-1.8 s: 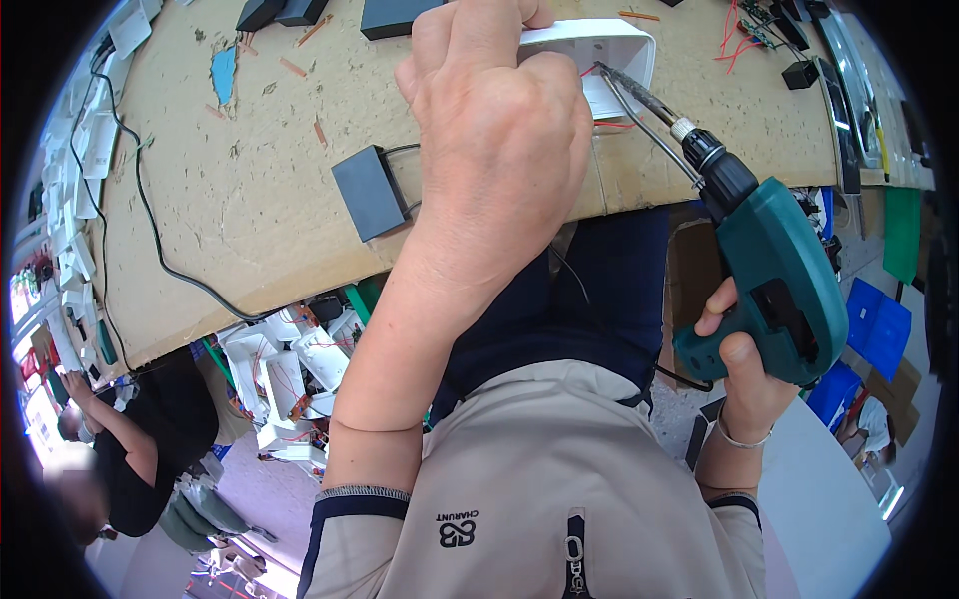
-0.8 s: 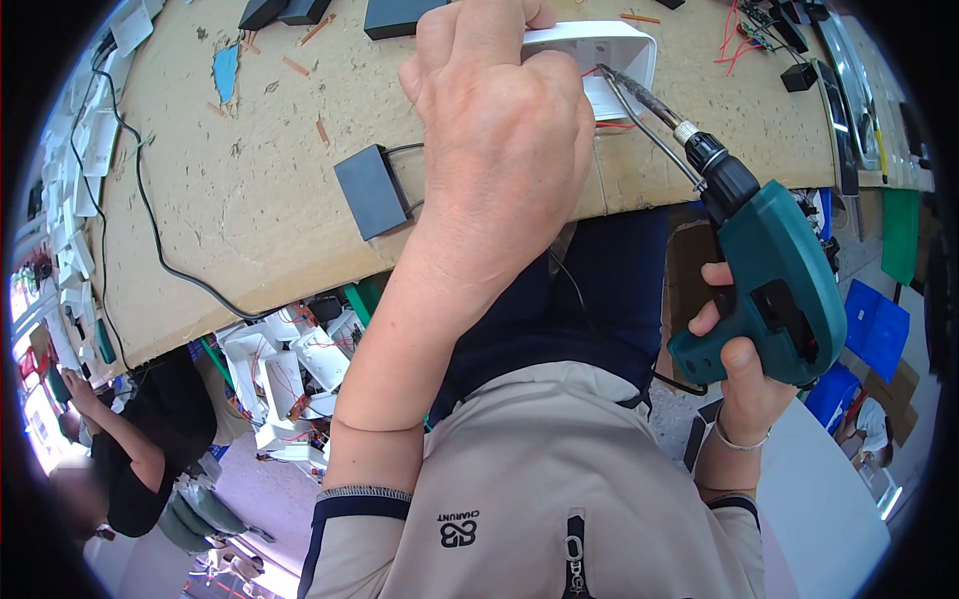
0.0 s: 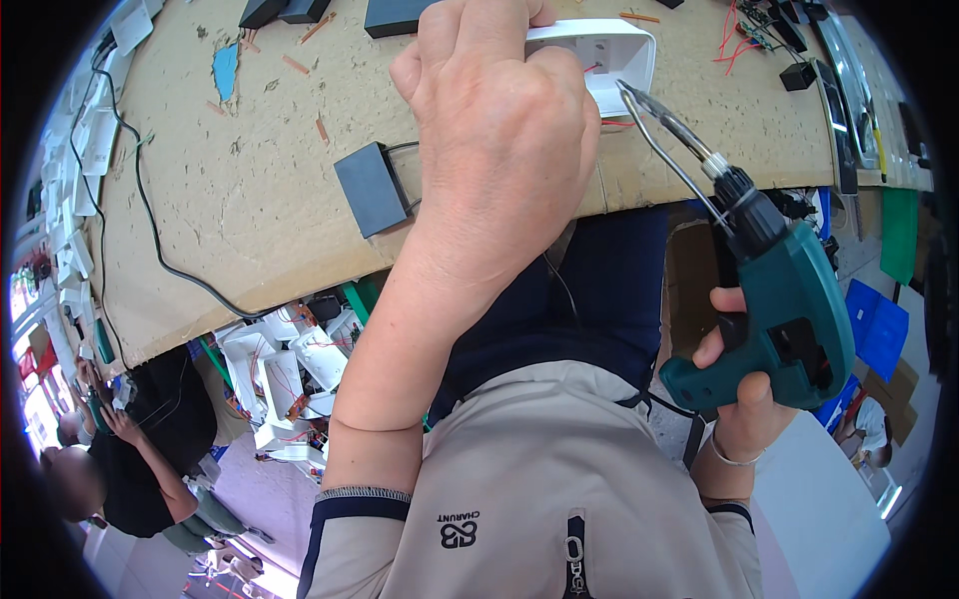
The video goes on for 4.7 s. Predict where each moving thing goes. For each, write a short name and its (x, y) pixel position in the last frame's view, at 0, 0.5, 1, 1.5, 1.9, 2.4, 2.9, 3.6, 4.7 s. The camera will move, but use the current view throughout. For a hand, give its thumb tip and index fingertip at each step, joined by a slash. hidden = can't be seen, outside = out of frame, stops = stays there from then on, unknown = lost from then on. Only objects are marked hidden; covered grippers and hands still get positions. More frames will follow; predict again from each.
teal soldering gun: (779, 292) (811, 290) (809, 286) (784, 269) (772, 249) (770, 249) (772, 251) (770, 257) (817, 305)
white plastic housing: (587, 64) (594, 66) (596, 66) (596, 66) (597, 66) (598, 67) (596, 66) (597, 68) (614, 67)
left hand: (598, 50)/(595, 41) (586, 81)/(586, 73) (622, 58)/(620, 49) (612, 52)/(609, 51) (612, 50)/(602, 51) (612, 49)/(603, 50) (607, 55)/(598, 53) (609, 51)/(598, 52) (644, 83)/(639, 70)
right hand: (757, 385)/(767, 270) (802, 361)/(814, 280) (792, 366)/(807, 287) (759, 371)/(774, 263) (736, 352)/(756, 257) (737, 345)/(756, 257) (729, 355)/(758, 255) (743, 356)/(763, 249) (791, 406)/(800, 287)

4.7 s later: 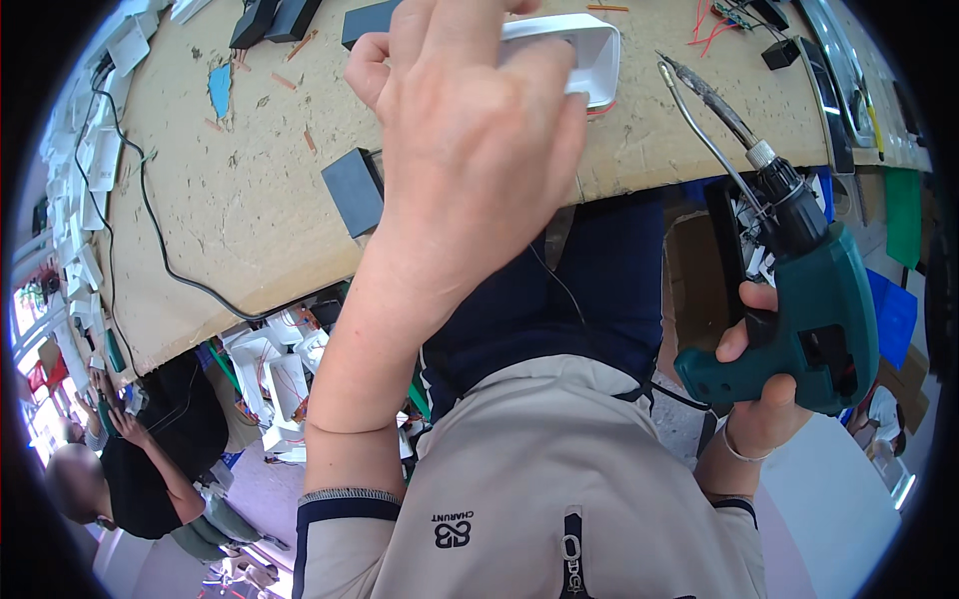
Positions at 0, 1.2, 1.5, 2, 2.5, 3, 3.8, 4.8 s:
teal soldering gun: (809, 285) (815, 288) (806, 296) (777, 288) (743, 259) (739, 243) (734, 228) (738, 233)
left hand: (600, 69)/(590, 57) (575, 103)/(592, 88) (556, 84)/(572, 67) (570, 55)/(572, 36) (590, 42)/(579, 45) (575, 30)/(569, 25) (551, 66)/(552, 53) unknown
right hand: (784, 391)/(793, 268) (788, 388)/(795, 275) (776, 401)/(783, 278) (740, 399)/(747, 277) (704, 369)/(728, 254) (701, 348)/(718, 241) (693, 334)/(715, 238) (685, 342)/(711, 254)

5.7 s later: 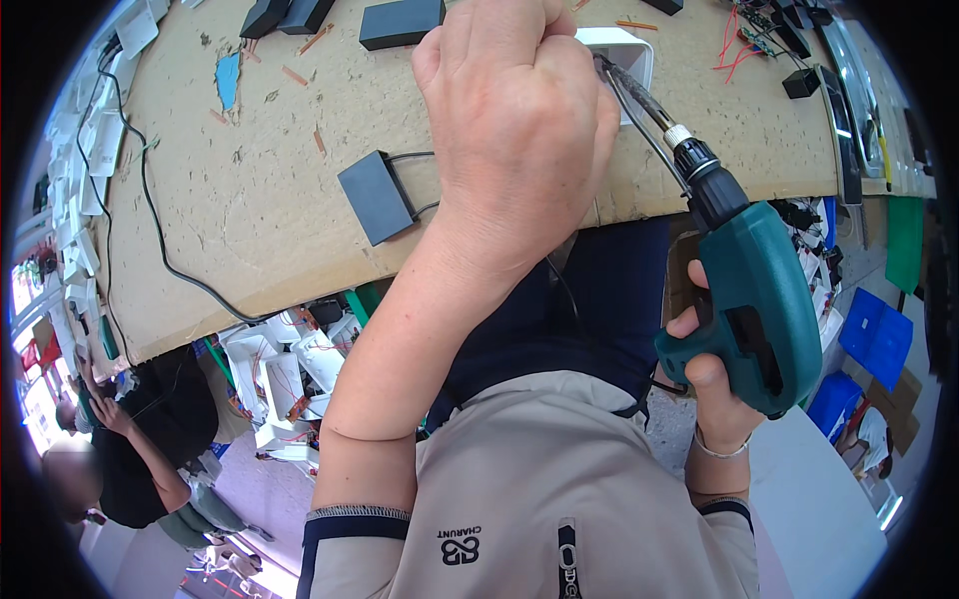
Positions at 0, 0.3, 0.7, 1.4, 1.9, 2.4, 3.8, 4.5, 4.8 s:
teal soldering gun: (746, 265) (748, 280) (770, 315) (810, 314) (852, 307) (827, 311) (835, 220) (857, 299) (856, 296)
white plastic housing: (602, 70) (602, 71) (603, 72) (591, 79) (176, 402) (217, 362) hidden hidden hidden
white plastic housing: hidden hidden hidden hidden hidden hidden (150, 25) (602, 128) (602, 128)
right hand: (688, 374)/(726, 266) (690, 387)/(735, 276) (702, 425)/(736, 304) (760, 411)/(786, 294) (828, 381)/(812, 263) (802, 392)/(799, 256) (821, 303)/(808, 197) (828, 383)/(838, 270) (828, 382)/(841, 272)

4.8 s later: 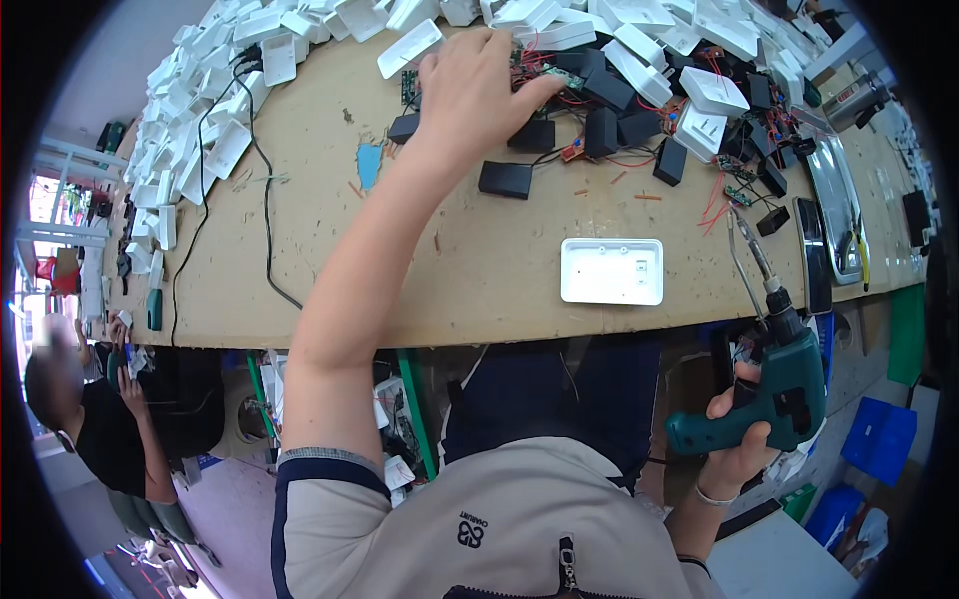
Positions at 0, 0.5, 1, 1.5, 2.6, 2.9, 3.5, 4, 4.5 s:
teal soldering gun: (788, 371) (790, 362) (786, 360) (786, 365) (777, 364) (763, 314) (698, 298) (689, 288) (749, 342)
black battery with wired circuit board: hidden hidden (291, 47) hidden hidden (302, 222) (452, 284) (459, 289) (459, 289)
black battery with red circuit board: hidden (405, 91) (305, 170) (304, 136) (441, 210) stops
black battery with green circuit board: hidden (403, 124) (334, 190) (326, 192) stops
tangled bunch of black batteries and wires: (420, 86) (392, 65) (356, 140) stops
left hand: (551, 95)/(521, 57) (319, 8)/(321, 7) (246, 64)/(249, 58) (183, 110)/(197, 109) (378, 211)/(383, 203) (181, 211)/(185, 196) (581, 311)/(593, 300) (591, 317)/(602, 306) (596, 293)/(597, 285)
right hand: (764, 433)/(780, 358) (767, 420)/(781, 352) (759, 422)/(777, 346) (757, 428)/(769, 346) (750, 436)/(753, 342) (772, 375)/(745, 277) (716, 342)/(685, 274) (709, 329)/(679, 265) (745, 401)/(731, 320)

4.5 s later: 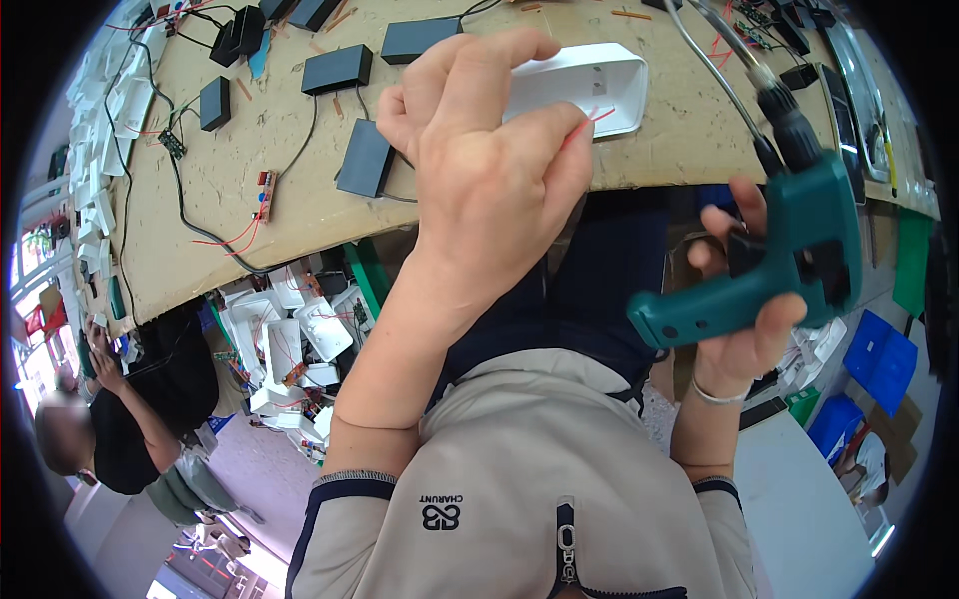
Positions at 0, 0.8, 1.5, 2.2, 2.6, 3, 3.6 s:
teal soldering gun: (803, 217) (766, 290) (792, 321) (792, 329) (776, 325) (749, 309) (742, 301)
white plastic housing: (572, 93) (581, 88) (594, 92) (582, 85) (594, 89) (601, 88) (606, 85)
left hand: (569, 131)/(569, 118) (609, 85)/(602, 80) (593, 111)/(602, 102) (580, 132)/(594, 124) (591, 115)/(598, 109) (616, 97)/(614, 89) (633, 79)/(623, 72)
right hand: (808, 307)/(769, 183) (748, 373)/(740, 269) (755, 404)/(761, 293) (756, 409)/(765, 299) (742, 410)/(746, 302) (710, 396)/(712, 299) (699, 391)/(705, 295)

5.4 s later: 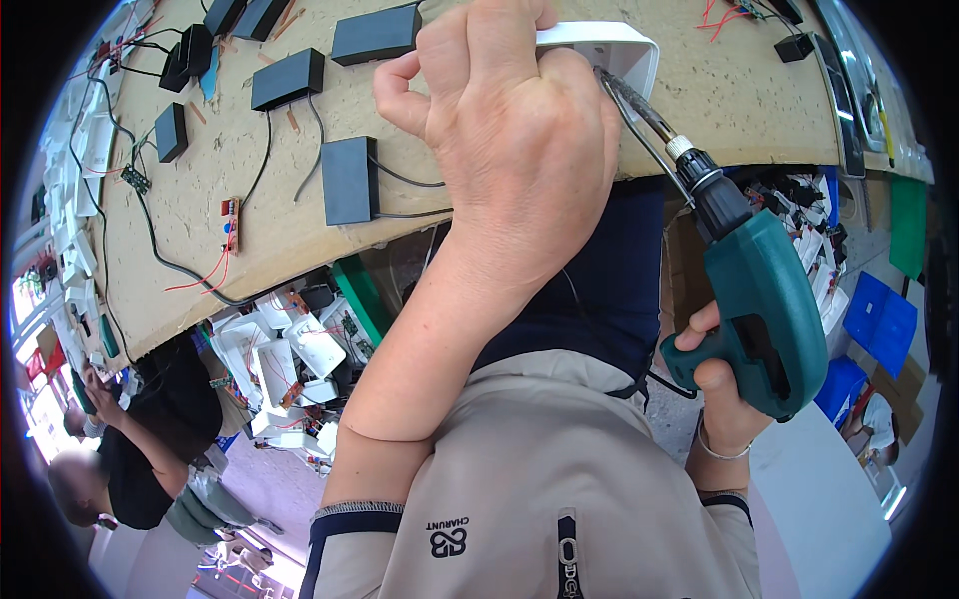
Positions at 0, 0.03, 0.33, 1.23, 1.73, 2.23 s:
teal soldering gun: (749, 270) (749, 270) (751, 271) (756, 283) (791, 323) (799, 325)
left hand: (615, 49)/(592, 46) (615, 48)/(593, 45) (618, 50)/(596, 47) (604, 69)/(580, 61) (605, 80)/(587, 74) (610, 43)/(598, 44)
right hand: (692, 377)/(723, 299) (691, 377)/(722, 299) (695, 379)/(723, 298) (705, 392)/(743, 276) (728, 430)/(759, 300) (740, 429)/(766, 300)

